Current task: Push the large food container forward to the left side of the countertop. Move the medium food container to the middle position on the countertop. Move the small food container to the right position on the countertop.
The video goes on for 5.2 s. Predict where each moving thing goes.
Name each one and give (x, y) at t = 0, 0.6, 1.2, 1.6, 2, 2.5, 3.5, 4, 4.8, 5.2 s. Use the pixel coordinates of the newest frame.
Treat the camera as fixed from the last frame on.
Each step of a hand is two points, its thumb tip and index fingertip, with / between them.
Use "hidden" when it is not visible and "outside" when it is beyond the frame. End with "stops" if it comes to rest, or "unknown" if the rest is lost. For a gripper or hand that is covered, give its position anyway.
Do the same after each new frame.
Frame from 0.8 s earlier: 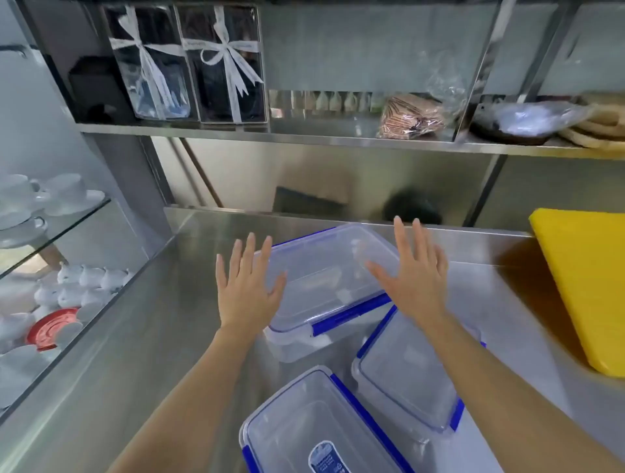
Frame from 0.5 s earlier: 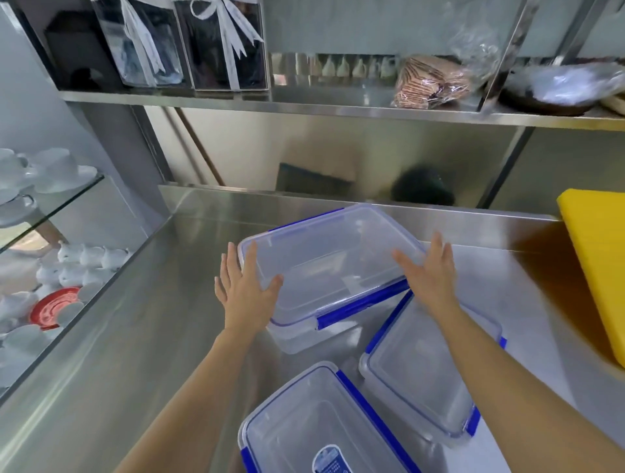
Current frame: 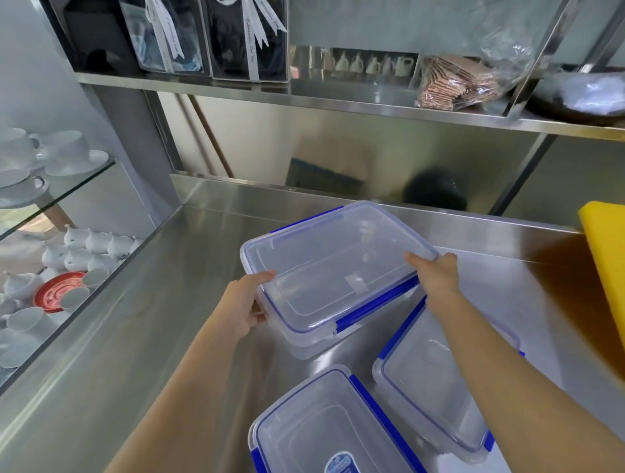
large clear container with blue clips: (337, 273) (297, 269) (247, 251) (248, 250) (240, 247) stops
clear container with blue label on lid: (332, 439) (332, 439) (332, 439) (332, 439) (332, 439) (344, 381) (361, 263) stops
small plain clear container with blue clips: (444, 380) (444, 380) (444, 380) (444, 380) (444, 380) (444, 380) (444, 380) (495, 366) (469, 287) (462, 279)
left hand: (279, 277)/(276, 280) (231, 259)/(218, 262) (180, 265)/(169, 264) (184, 255)/(164, 248) (304, 415)/(283, 385) (309, 354)/(294, 354) (344, 276)/(321, 267) (450, 345)/(438, 315) (466, 338)/(442, 277) (455, 329)/(428, 272)
right hand: (403, 252)/(427, 254) (339, 266)/(348, 259) (279, 258)/(288, 232) (286, 256)/(302, 240) (326, 400)/(316, 359) (359, 318)/(371, 300) (385, 271)/(400, 268) (490, 323)/(530, 311) (464, 258)/(483, 251) (466, 261)/(492, 252)

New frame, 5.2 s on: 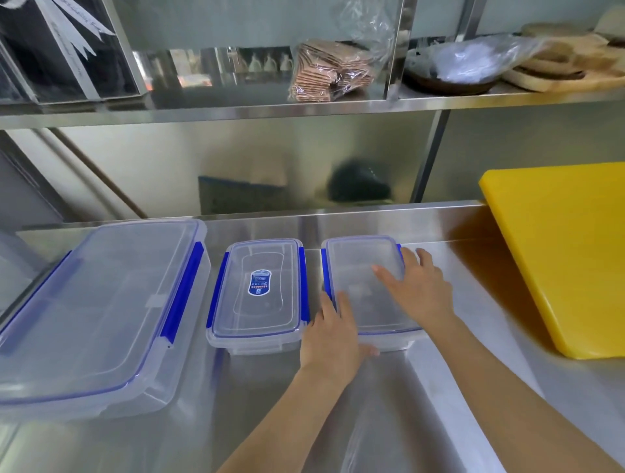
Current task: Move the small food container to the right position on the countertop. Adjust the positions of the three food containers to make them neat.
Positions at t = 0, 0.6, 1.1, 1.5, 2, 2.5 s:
clear container with blue label on lid: (259, 293) (259, 293) (259, 293) (262, 290) (285, 274) (275, 278)
small plain clear container with blue clips: (369, 290) (400, 266) (417, 269) stops
left hand: (376, 346)/(339, 286) (412, 317)/(376, 267) (329, 267)/(311, 253) (258, 305)/(220, 288) (277, 288)/(246, 273) (184, 267)/(179, 258)
right hand: (374, 265)/(401, 247) (410, 306)/(422, 257) (355, 293)/(373, 239) (270, 353)/(288, 281) (297, 323)/(310, 265) (237, 315)/(252, 277)

